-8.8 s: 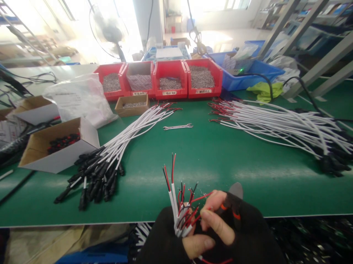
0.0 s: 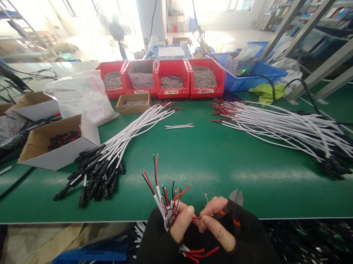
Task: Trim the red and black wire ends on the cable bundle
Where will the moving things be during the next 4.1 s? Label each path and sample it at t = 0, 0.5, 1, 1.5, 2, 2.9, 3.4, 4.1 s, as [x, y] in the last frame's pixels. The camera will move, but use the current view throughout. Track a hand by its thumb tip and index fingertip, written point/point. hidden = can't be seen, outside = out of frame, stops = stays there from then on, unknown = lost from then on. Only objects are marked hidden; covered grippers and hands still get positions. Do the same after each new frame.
white cable bundle with red and black wire ends: [169, 211] [156, 202] [168, 214] [179, 219] [178, 220] [177, 216] stops
wire cutters with orange and black handles: [234, 208] [235, 209] [236, 209] [223, 205] [229, 209] [236, 203] [227, 204] [225, 203]
left hand: [194, 205]/[196, 225] [173, 189]/[172, 225] [197, 233]/[170, 249] [214, 237]/[210, 226] [207, 234]/[184, 241] [203, 214]/[199, 234] [202, 218]/[197, 229] [195, 216]/[195, 225]

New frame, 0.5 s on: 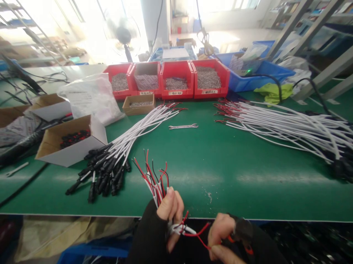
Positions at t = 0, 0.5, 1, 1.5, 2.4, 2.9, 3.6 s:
white cable bundle with red and black wire ends: [161, 198] [172, 210] [183, 215] [181, 216] [181, 213] stops
wire cutters with orange and black handles: [238, 207] [239, 207] [226, 203] [232, 207] [239, 201] [230, 203] [228, 201]
left hand: [178, 186]/[175, 221] [200, 229]/[174, 243] [217, 234]/[213, 224] [210, 231]/[188, 237] [206, 211]/[202, 231] [205, 216]/[200, 226] [198, 213]/[198, 222]

